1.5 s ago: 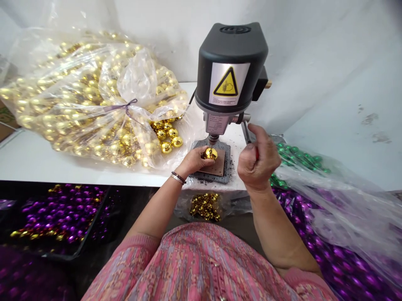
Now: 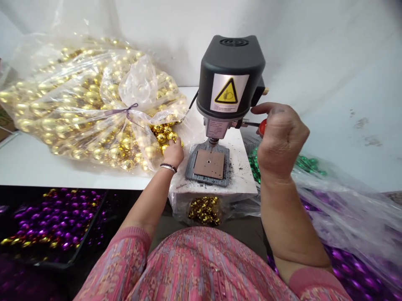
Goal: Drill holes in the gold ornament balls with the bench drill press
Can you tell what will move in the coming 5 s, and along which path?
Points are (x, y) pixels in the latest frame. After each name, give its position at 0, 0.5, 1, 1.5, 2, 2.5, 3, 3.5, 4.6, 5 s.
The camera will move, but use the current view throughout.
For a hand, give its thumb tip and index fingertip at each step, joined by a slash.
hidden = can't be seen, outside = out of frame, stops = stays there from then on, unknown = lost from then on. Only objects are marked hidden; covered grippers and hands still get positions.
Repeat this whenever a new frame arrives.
drill press lever with red knob: (256, 125) (256, 126) (257, 123) (256, 125) (249, 143) (243, 143) (257, 123) (255, 123) (260, 117) (259, 117)
gold ornament ball: (179, 143) (198, 155) (209, 157) (213, 158) (212, 159) (210, 159) (210, 170) (193, 216) hidden hidden
gold ornament ball: (173, 136) (173, 136) (173, 136) (173, 136) (173, 136) (173, 136) (173, 136) (175, 140) (209, 156) (212, 158)
left hand: (178, 149)/(179, 139) (197, 154)/(198, 147) (208, 158)/(208, 151) (212, 164)/(210, 149) (213, 164)/(211, 151) (213, 164)/(213, 155) (207, 171)/(209, 160) (179, 142)/(173, 138) (208, 162)/(208, 149) (213, 164)/(210, 150)
right hand: (280, 107)/(251, 113) (282, 105)/(251, 114) (280, 96)/(252, 113) (266, 112)/(250, 111) (248, 151)/(254, 127) (248, 155)/(242, 136) (285, 103)/(252, 106) (283, 105)/(251, 119) (285, 87)/(258, 108) (284, 86)/(257, 107)

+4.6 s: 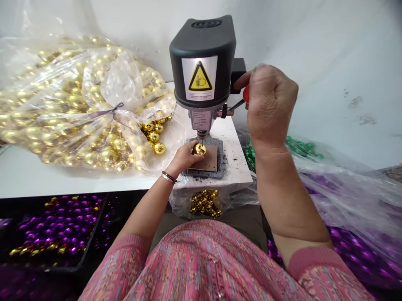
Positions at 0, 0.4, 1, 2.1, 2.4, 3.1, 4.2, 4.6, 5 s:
drill press lever with red knob: (240, 103) (239, 104) (234, 127) (234, 113) (235, 115) (234, 114) (238, 101) (240, 96) (233, 124)
gold ornament ball: (200, 150) (204, 151) (204, 152) (203, 156) (207, 179) hidden hidden hidden hidden
gold ornament ball: (160, 149) (160, 149) (160, 149) (160, 149) (160, 149) (176, 147) (199, 151) (204, 151) (204, 152)
left hand: (201, 156)/(200, 143) (206, 158)/(203, 143) (207, 157)/(205, 146) (205, 164)/(204, 149) (179, 151)/(180, 144) (181, 151)/(174, 138) (201, 157)/(200, 144) (205, 160)/(205, 144) (206, 161)/(204, 143)
right hand: (260, 68)/(238, 94) (259, 66)/(236, 92) (238, 132)/(229, 110) (255, 91)/(231, 94) (255, 98)/(230, 102) (254, 97)/(229, 107) unknown

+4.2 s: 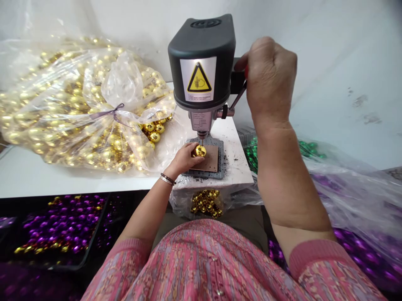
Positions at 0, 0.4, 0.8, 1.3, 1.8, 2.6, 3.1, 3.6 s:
drill press lever with red knob: (238, 102) (240, 97) (233, 125) (233, 128) (233, 126) (235, 118) (231, 120) (231, 119)
gold ornament ball: (200, 151) (204, 152) (204, 152) (204, 152) (204, 153) (193, 184) hidden hidden
clear plastic bag of gold balls: (87, 107) (87, 107) (87, 107) (87, 107) (87, 107) (87, 107) (87, 107) (81, 112)
left hand: (201, 158)/(200, 145) (206, 160)/(205, 144) (206, 161)/(205, 143) (207, 161)/(206, 145) (206, 161)/(206, 147) (195, 192)/(193, 172) (179, 179)/(175, 166) (118, 149)/(120, 144)

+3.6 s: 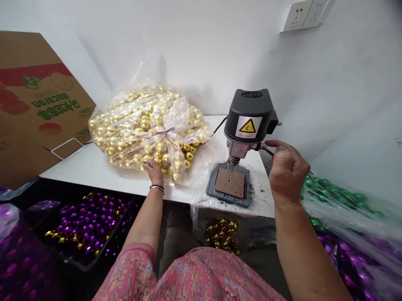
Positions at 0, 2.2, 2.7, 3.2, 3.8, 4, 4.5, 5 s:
drill press lever with red knob: (268, 150) hidden hidden hidden (268, 158) (267, 160) (265, 158) (274, 140)
gold ornament ball: hidden (223, 171) (229, 174) (232, 176) (233, 176) (232, 176) (233, 177) (230, 221)
left hand: (163, 159)/(163, 155) (228, 174)/(220, 168) (234, 181)/(228, 168) (235, 184)/(232, 169) (235, 184)/(232, 169) (235, 184)/(232, 170) (235, 183)/(232, 170) (225, 193)/(225, 178)

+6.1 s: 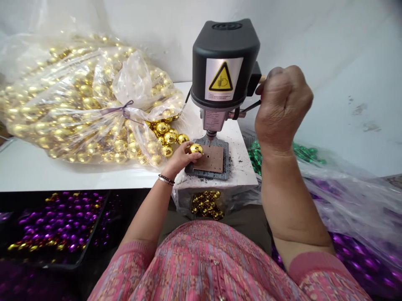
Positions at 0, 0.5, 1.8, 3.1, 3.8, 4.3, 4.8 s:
drill press lever with red knob: (252, 106) (252, 102) (245, 131) (250, 112) stops
gold ornament ball: (196, 150) (207, 152) (209, 153) (204, 205) hidden hidden hidden
gold ornament ball: (183, 139) (183, 139) (183, 139) (183, 140) (186, 145) (202, 151) (210, 153)
left hand: (202, 154)/(196, 144) (209, 160)/(207, 145) (212, 162)/(210, 145) (183, 144)/(185, 135) (188, 145)/(188, 143) (205, 152)/(203, 147) (212, 161)/(207, 146)
right hand: (280, 67)/(267, 94) (276, 47)/(267, 80) (244, 141)/(241, 144) (276, 84)/(264, 111) (276, 92)/(258, 115) (274, 93)/(256, 116) (270, 99)/(258, 119)

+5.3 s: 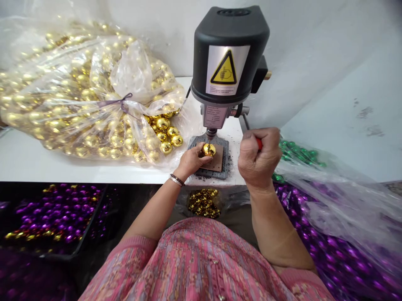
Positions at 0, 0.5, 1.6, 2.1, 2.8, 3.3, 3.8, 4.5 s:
drill press lever with red knob: (248, 127) (244, 127) (253, 109) (255, 105) (255, 92) (255, 93) (253, 113) (243, 127)
gold ornament ball: (177, 140) (177, 140) (177, 138) (184, 143) (202, 149) (206, 148) stops
left hand: (211, 157)/(206, 143) (211, 158)/(207, 145) (177, 143)/(175, 133) (185, 142)/(182, 137) (204, 149)/(199, 144) (210, 153)/(206, 146) (211, 157)/(208, 144) (210, 156)/(208, 146)
right hand: (248, 133)/(244, 138) (242, 145)/(238, 142) (289, 80)/(264, 107) (290, 67)/(268, 103) (293, 29)/(277, 59) (295, 28)/(277, 57) (265, 105)/(265, 120) (244, 145)/(235, 140)

